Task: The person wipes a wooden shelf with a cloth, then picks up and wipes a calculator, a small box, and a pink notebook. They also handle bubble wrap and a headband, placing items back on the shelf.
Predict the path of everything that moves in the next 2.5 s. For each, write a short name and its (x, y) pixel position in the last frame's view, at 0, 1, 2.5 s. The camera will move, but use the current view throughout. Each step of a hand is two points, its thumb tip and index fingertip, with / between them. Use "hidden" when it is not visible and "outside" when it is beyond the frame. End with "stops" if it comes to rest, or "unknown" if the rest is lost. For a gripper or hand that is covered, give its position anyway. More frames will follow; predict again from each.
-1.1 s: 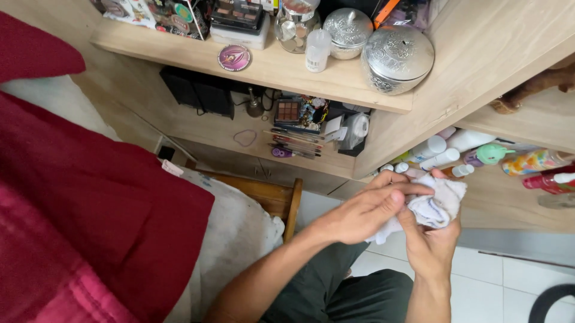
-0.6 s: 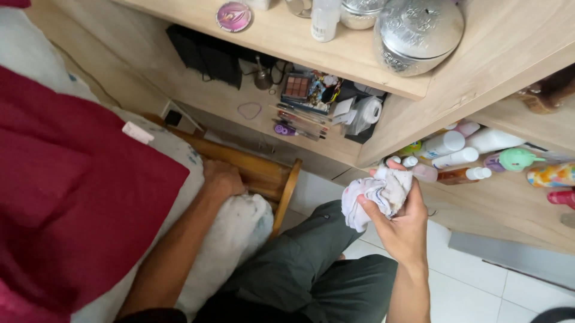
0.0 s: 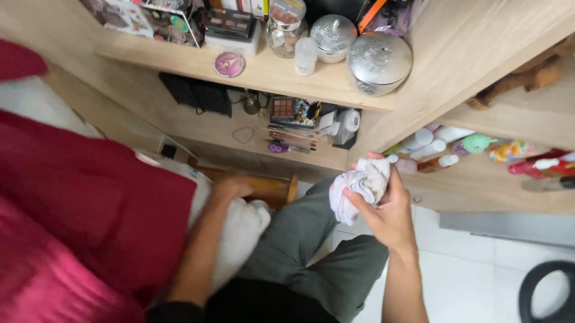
white cloth: (358, 187) (297, 145) (549, 112)
left hand: (256, 189)/(244, 187) (297, 134)/(297, 115) (289, 142)/(304, 129)
right hand: (344, 194)/(367, 156) (281, 158)/(308, 113) (526, 111)/outside

